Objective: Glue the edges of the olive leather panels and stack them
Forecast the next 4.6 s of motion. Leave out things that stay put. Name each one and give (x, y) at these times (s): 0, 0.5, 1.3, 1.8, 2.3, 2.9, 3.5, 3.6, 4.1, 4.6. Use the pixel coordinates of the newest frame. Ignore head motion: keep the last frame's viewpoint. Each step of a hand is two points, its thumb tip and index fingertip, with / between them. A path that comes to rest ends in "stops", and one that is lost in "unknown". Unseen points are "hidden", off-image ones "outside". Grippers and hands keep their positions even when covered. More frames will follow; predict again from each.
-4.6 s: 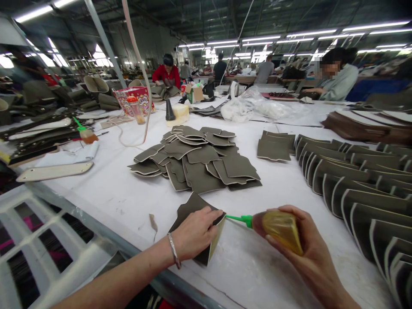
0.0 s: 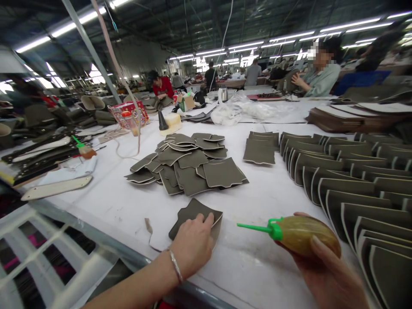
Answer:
glue bottle with green nozzle: (303, 236) (264, 222) (257, 224) (259, 222) (251, 244) (255, 252) (261, 237) (263, 231) (262, 237) (265, 234)
left hand: (208, 235)/(214, 217) (206, 224)/(217, 211) (210, 225)/(216, 211) stops
right hand: (309, 233)/(301, 217) (254, 227)/(268, 202) (246, 226)/(255, 205) (249, 225)/(259, 206) (243, 240)/(253, 220) (250, 250)/(256, 226) (254, 236)/(265, 217) (255, 236)/(266, 216) (256, 235)/(264, 215) (260, 232)/(265, 213)

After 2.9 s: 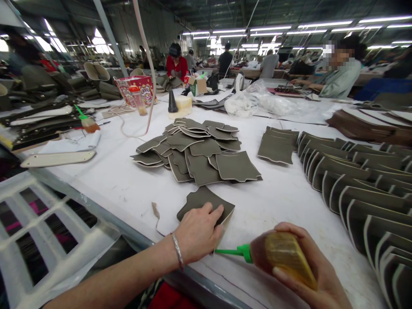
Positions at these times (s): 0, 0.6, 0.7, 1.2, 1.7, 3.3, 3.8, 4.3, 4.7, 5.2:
glue bottle with green nozzle: (279, 257) (285, 241) (288, 235) (285, 241) (288, 238) hidden hidden (349, 237) (339, 236) (327, 232)
olive leather panel: (205, 215) (205, 214) (206, 214) (205, 214) (205, 213) (277, 153) (279, 160) stops
olive leather panel: (236, 166) (236, 166) (236, 166) (236, 166) (236, 166) (236, 166) (239, 166) (214, 207) (213, 217) (211, 217)
left hand: (221, 223)/(224, 207) (221, 223)/(223, 208) (220, 222)/(224, 208) (220, 222)/(224, 208) (222, 221)/(225, 208) (281, 149)/(281, 152) (266, 183)/(258, 168) (227, 234)/(233, 233) (231, 224)/(223, 201) (234, 222)/(226, 203)
right hand: (275, 255)/(280, 229) (278, 240)/(289, 220) (278, 239)/(291, 219) (281, 238)/(289, 218) (284, 236)/(286, 215) unknown

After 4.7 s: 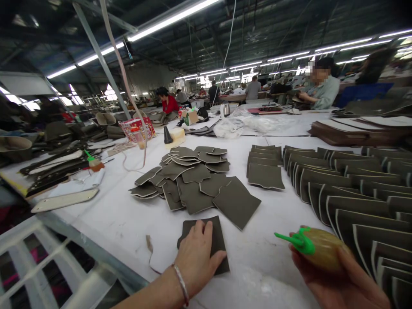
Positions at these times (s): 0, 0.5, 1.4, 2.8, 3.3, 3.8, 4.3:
glue bottle with green nozzle: (321, 251) (309, 248) hidden (236, 238) (232, 256) (235, 259) (232, 266)
olive leather panel: (203, 245) (202, 245) (184, 232) stops
left hand: (218, 250)/(211, 225) (222, 248)/(215, 228) (196, 239)/(204, 230) stops
right hand: (330, 242)/(316, 230) (319, 245)/(308, 231) unknown

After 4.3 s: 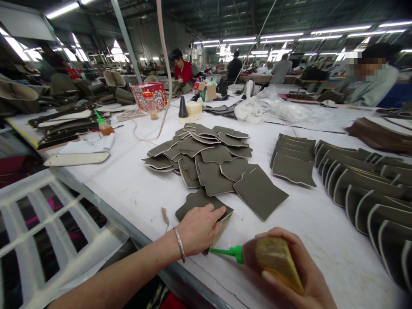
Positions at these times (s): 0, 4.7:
glue bottle with green nozzle: (270, 262) (367, 265)
olive leather panel: (203, 215) (293, 173)
olive leather panel: (261, 192) (230, 220)
left hand: (220, 221)/(227, 212) (240, 243)/(243, 242)
right hand: (268, 258)/(273, 233) (394, 269)/(355, 242)

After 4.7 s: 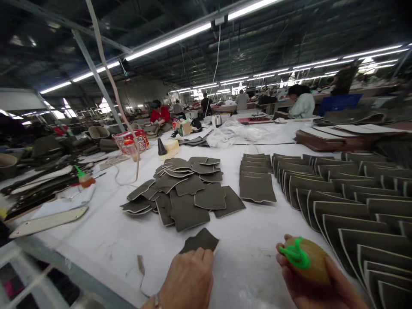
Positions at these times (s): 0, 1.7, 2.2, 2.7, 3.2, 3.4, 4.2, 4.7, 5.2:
glue bottle with green nozzle: (309, 262) hidden (232, 248) (236, 247) (237, 258) (238, 259) (243, 266) (246, 263) (243, 263)
olive leather panel: (200, 249) (184, 254) (186, 252) (186, 253) stops
left hand: (204, 271)/(211, 270) (194, 254)/(205, 237) (197, 251)/(207, 245) (198, 254)/(206, 248) (196, 252)/(208, 241) stops

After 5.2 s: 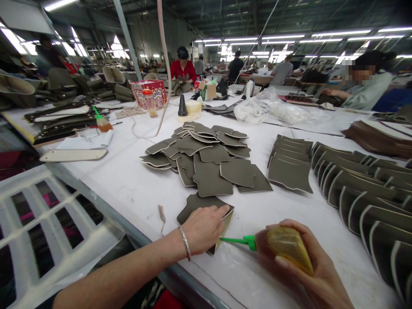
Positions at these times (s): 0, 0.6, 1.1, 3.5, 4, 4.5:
glue bottle with green nozzle: (283, 246) (288, 228) (303, 237) hidden hidden outside
olive leather panel: (205, 219) (204, 219) (206, 222) (290, 180) stops
olive leather panel: (237, 173) (237, 173) (237, 173) (226, 176) (219, 225) (219, 224)
left hand: (221, 221)/(229, 209) (223, 219)/(231, 211) (219, 213)/(227, 212) (238, 196)/(241, 191) (220, 250)/(223, 246) (250, 191)/(253, 176)
right hand: (276, 247)/(283, 225) (280, 231)/(292, 212) (310, 231)/(294, 219) unknown

